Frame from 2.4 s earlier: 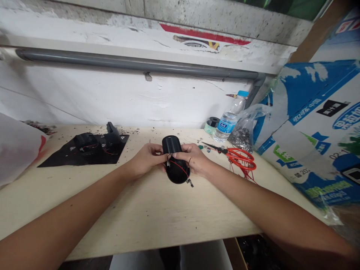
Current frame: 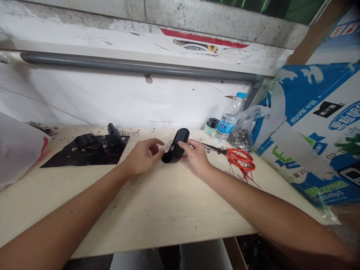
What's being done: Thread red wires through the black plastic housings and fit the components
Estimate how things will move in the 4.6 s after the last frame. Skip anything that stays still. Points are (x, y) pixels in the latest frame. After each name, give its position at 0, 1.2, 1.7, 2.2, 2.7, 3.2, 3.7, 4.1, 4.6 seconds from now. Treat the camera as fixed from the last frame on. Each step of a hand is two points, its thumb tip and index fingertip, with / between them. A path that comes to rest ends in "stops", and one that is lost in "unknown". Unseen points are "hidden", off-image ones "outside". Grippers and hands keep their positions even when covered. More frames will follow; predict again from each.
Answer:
black plastic housing with wires: (176, 146) (174, 148) (173, 151) (172, 153) (171, 153) (174, 151) (175, 150) (175, 147) (184, 139)
left hand: (166, 150)/(165, 147) (168, 153)/(168, 152) (167, 149)/(169, 156) (170, 147)/(172, 150) (167, 154)/(171, 157) (169, 152)/(171, 164) (169, 155)/(175, 158) (161, 143)/(168, 144) (163, 146)/(165, 147)
right hand: (179, 141)/(183, 148) (175, 144)/(181, 151) (176, 145)/(181, 150) (174, 147)/(179, 152) (174, 148)/(177, 152) (176, 147)/(179, 150) (176, 147)/(179, 150) (180, 143)/(182, 144) (186, 136)/(188, 139)

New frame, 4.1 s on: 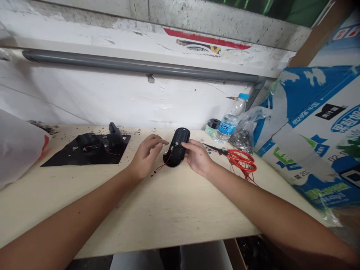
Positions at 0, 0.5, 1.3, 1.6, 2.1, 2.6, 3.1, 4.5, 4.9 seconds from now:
black plastic housing with wires: (177, 147) (185, 139) (181, 142) (179, 144) (177, 146) (176, 147) (176, 147) (174, 150) (176, 150)
left hand: (163, 143)/(170, 144) (165, 146)/(166, 147) (170, 150)/(169, 143) (171, 152)/(172, 144) (169, 149)/(175, 144) (171, 151)/(174, 148) (167, 152)/(175, 151) (161, 141)/(158, 140) (153, 139)/(151, 138)
right hand: (182, 144)/(183, 144) (188, 137)/(190, 139) (183, 139)/(184, 142) (180, 141)/(181, 143) (179, 142)/(179, 145) (178, 143)/(179, 146) (177, 143)/(179, 147) (178, 144)/(181, 149) (180, 144)/(186, 150)

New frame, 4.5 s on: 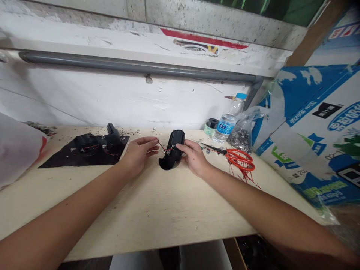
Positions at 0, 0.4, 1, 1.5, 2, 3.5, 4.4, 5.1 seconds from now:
black plastic housing with wires: (173, 150) (175, 151) (178, 144) (179, 145) (179, 147) (180, 150) (180, 151) (147, 135)
left hand: (160, 141)/(157, 140) (151, 140)/(150, 139) (166, 150)/(174, 146) (170, 153)/(177, 144) (168, 156)/(176, 146) (169, 161)/(179, 158) (171, 148)/(174, 155) (148, 133)/(145, 135)
right hand: (176, 144)/(180, 149) (178, 144)/(184, 150) (179, 142)/(181, 142) (178, 142)/(182, 141) (175, 144)/(180, 139) (174, 148)/(178, 146) (181, 138)/(178, 146) (177, 152)/(174, 148)

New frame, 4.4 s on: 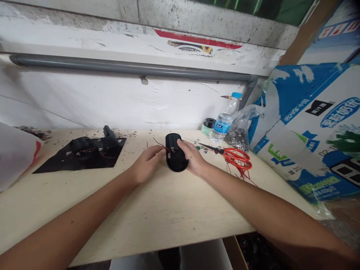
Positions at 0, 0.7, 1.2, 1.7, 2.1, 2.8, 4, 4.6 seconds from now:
black plastic housing with wires: (176, 152) (143, 137) (155, 145) (155, 144) (155, 144) (155, 155) stops
short red wire with metal terminal: hidden (166, 154) (169, 157) (167, 154) (172, 146) (171, 145) (167, 146) (167, 148)
left hand: (168, 149)/(171, 156) (145, 135)/(142, 137) (158, 141)/(155, 143) (157, 141)/(154, 143) (156, 141)/(153, 142) (148, 138)/(129, 126) (164, 149)/(168, 148) (165, 150)/(167, 152)
right hand: (177, 139)/(175, 147) (175, 152)/(171, 149) (170, 156)/(169, 162) (166, 156)/(165, 157) (173, 147)/(171, 152) (173, 145)/(172, 149) (166, 150)/(169, 154) (169, 149)/(168, 154)

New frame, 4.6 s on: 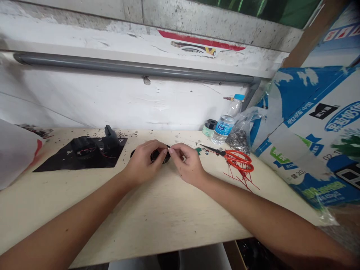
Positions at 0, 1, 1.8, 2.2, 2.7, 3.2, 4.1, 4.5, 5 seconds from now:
short red wire with metal terminal: (169, 149) (168, 150) (168, 151) (168, 149) (168, 151) (169, 151) (169, 143) (166, 148) (156, 147)
left hand: (166, 151)/(168, 153) (166, 150)/(168, 152) (163, 150)/(169, 154) (165, 149)/(169, 151) (163, 150)/(169, 155) (161, 152)/(169, 156) (165, 146)/(167, 148) (165, 146)/(166, 149) (156, 144)/(157, 146)
right hand: (170, 150)/(169, 155) (171, 152)/(168, 153) (170, 153)/(166, 156) (170, 152)/(167, 155) (171, 153)/(174, 164) (172, 155)/(170, 162) (170, 145)/(167, 147) (165, 152)/(162, 150) (156, 167)/(158, 160)

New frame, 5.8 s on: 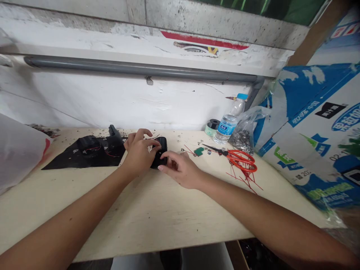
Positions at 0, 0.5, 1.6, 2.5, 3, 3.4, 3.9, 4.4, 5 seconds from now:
black plastic housing with wires: (160, 152) (160, 152) (159, 153) (160, 153) (161, 154) (160, 151) (166, 140) (161, 144) (166, 153)
short red wire with metal terminal: (159, 147) (159, 147) (159, 148) hidden hidden (161, 147) (163, 137) (161, 140) hidden
left hand: (158, 145)/(160, 147) (158, 146)/(160, 150) (157, 147)/(158, 149) (161, 147)/(162, 152) (161, 148)/(163, 153) (160, 148)/(162, 147) (162, 143)/(166, 140) (165, 142)/(165, 141) (170, 150)/(171, 149)
right hand: (159, 167)/(160, 161) (160, 168)/(160, 163) (157, 170)/(162, 167) (156, 171)/(160, 168) (156, 171)/(160, 168) (158, 169)/(161, 167) (164, 160)/(164, 153) (173, 158)/(169, 150) (171, 148)/(175, 159)

